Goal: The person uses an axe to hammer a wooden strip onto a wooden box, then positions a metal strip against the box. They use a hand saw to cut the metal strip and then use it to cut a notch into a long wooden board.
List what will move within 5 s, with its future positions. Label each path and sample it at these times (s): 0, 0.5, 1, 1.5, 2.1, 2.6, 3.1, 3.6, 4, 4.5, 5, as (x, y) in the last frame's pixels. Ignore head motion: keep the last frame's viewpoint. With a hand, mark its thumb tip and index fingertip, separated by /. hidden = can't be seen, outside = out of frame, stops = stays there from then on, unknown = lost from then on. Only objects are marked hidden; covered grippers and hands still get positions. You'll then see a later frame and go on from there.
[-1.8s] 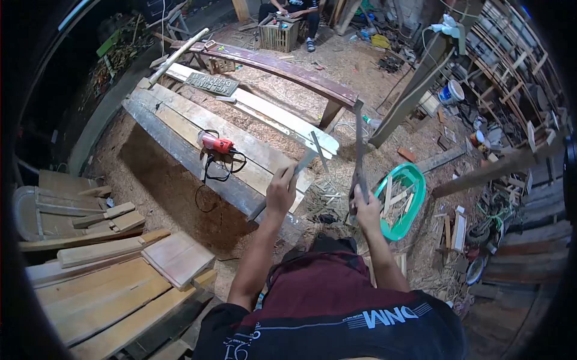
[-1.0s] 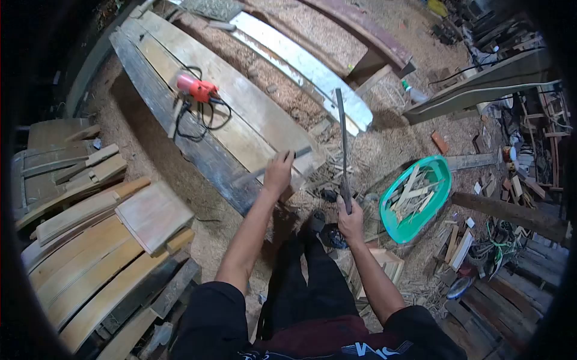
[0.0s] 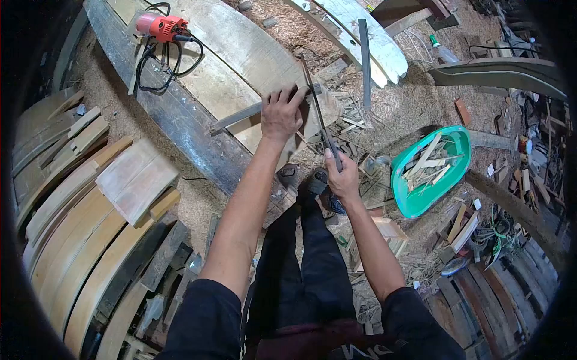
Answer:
hand saw: (323, 124) (325, 125) (323, 118) (347, 141) (329, 112) (334, 129) (333, 125) (330, 94) (322, 75) (338, 105) (335, 100)
long grey strip: (266, 106) (265, 105) (264, 105) (274, 101) (275, 102) (276, 101) (275, 99) (271, 89) (270, 88) stops
left hand: (295, 107)/(304, 88) (295, 104)/(304, 86) (295, 104)/(304, 86) (309, 98)/(313, 84) (293, 65)/(270, 51) (292, 66)/(271, 50) (292, 63)/(270, 51) (277, 48)/(248, 44) unknown
right hand: (327, 152)/(329, 166) (331, 158)/(332, 171) (330, 146)/(331, 158) (350, 177)/(349, 190) (336, 142)/(337, 158) (343, 163)/(342, 178) (340, 157)/(340, 172) (342, 122)/(342, 137) (337, 98)/(342, 118) (351, 134)/(354, 149) (347, 130)/(352, 145)

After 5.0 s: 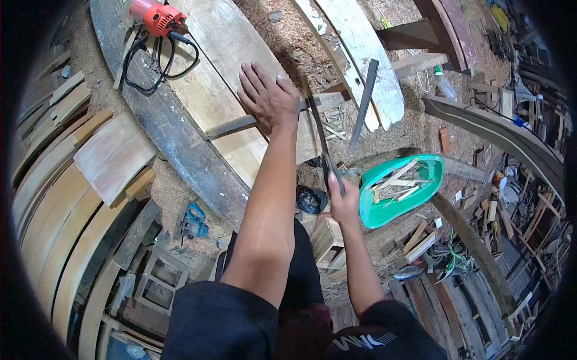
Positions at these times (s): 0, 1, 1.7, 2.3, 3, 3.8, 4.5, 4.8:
hand saw: (324, 144) (317, 125) (318, 130) (324, 152) (313, 135) (327, 152) stops
right hand: (328, 178)/(330, 189) (320, 159)/(322, 168) (322, 164)/(325, 174) (328, 188)/(328, 192) (312, 169)/(317, 174) (332, 186)/(335, 198) stops

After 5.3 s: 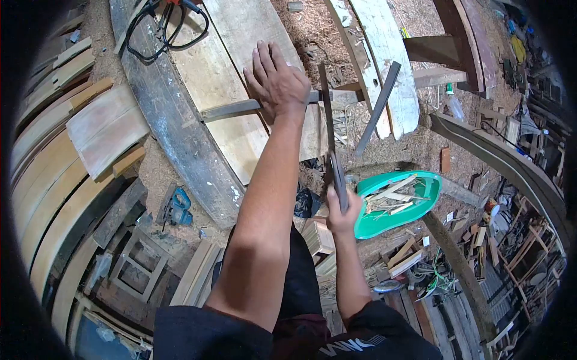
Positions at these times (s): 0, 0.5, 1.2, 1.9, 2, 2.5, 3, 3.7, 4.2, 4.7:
hand saw: (331, 146) (329, 112) (330, 148) (331, 155) (331, 157) (329, 126) (328, 108) (329, 131) (329, 111) (331, 141)
right hand: (328, 189)/(329, 200) (328, 160)/(330, 169) (328, 192)/(328, 201) (328, 194)/(330, 205) (327, 203)/(330, 214) (328, 166)/(330, 179) (326, 154)/(330, 168) (327, 173)/(329, 186) (328, 155)/(329, 167) (328, 183)/(329, 190)

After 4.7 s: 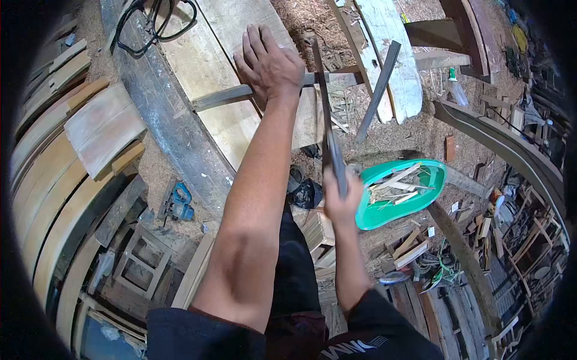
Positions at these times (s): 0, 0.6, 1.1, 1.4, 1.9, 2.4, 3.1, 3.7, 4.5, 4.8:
hand saw: (328, 124) (328, 114) (325, 106) (325, 99) (325, 105) (330, 142) (326, 96) (335, 149) (336, 142) (333, 148)
right hand: (326, 170)/(328, 178) (329, 159)/(331, 171) (324, 145)/(326, 156) (327, 140)/(330, 156) (326, 147)/(330, 164) (328, 187)/(330, 198) (326, 136)/(330, 151) (332, 200)/(333, 207) (337, 189)/(337, 199) (333, 189)/(334, 199)

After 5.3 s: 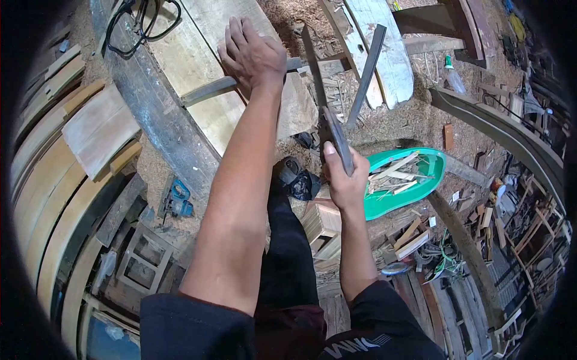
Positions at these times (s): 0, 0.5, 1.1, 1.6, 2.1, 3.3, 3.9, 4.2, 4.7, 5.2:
hand saw: (324, 108) (315, 93) (353, 156) (423, 326) hidden hidden hidden hidden hidden hidden
long grey strip: (243, 79) (242, 80) (236, 91) (219, 259) hidden hidden hidden hidden hidden hidden
left hand: (264, 35)/(245, 17) (268, 35)/(246, 18) (272, 85)/(281, 69) (281, 269)/(277, 253) unknown
right hand: (327, 147)/(329, 166) (318, 122)/(319, 141) (314, 192)/(320, 205) (325, 326)/(343, 325) unknown

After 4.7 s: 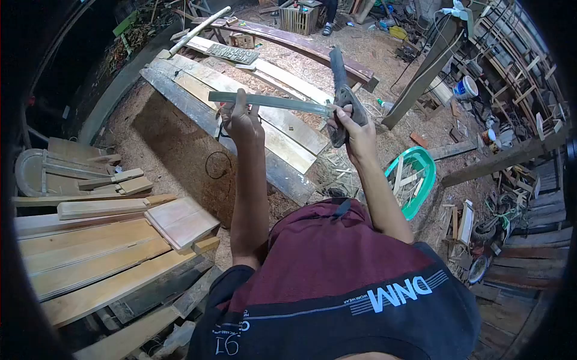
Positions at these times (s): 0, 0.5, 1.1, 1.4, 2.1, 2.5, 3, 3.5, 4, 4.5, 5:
hand saw: (343, 94) (346, 95) (376, 87) (380, 89) (349, 144) (329, 147) (325, 150) (325, 147) (327, 151) (323, 140) (319, 131)
long grey strip: (270, 102) (288, 119) (335, 122) (328, 128) (315, 153) stops
left hand: (239, 92)/(237, 96) (294, 126)/(283, 121) (350, 118)/(349, 109) (351, 116)/(349, 103) (314, 142)/(311, 138) (316, 140)/(315, 135) (317, 143)/(316, 134) (316, 140)/(309, 132) (310, 139)/(301, 132) (310, 141)/(302, 134) (307, 131)/(297, 125)
right hand: (340, 111)/(342, 110) (337, 109)/(345, 107) (369, 100)/(372, 104) (375, 102)/(376, 108) (356, 164)/(356, 171) (333, 160)/(334, 165) (329, 162)/(330, 168) (331, 157)/(332, 164) (333, 161)/(333, 166) (329, 150)/(329, 157) (325, 139)/(326, 146)

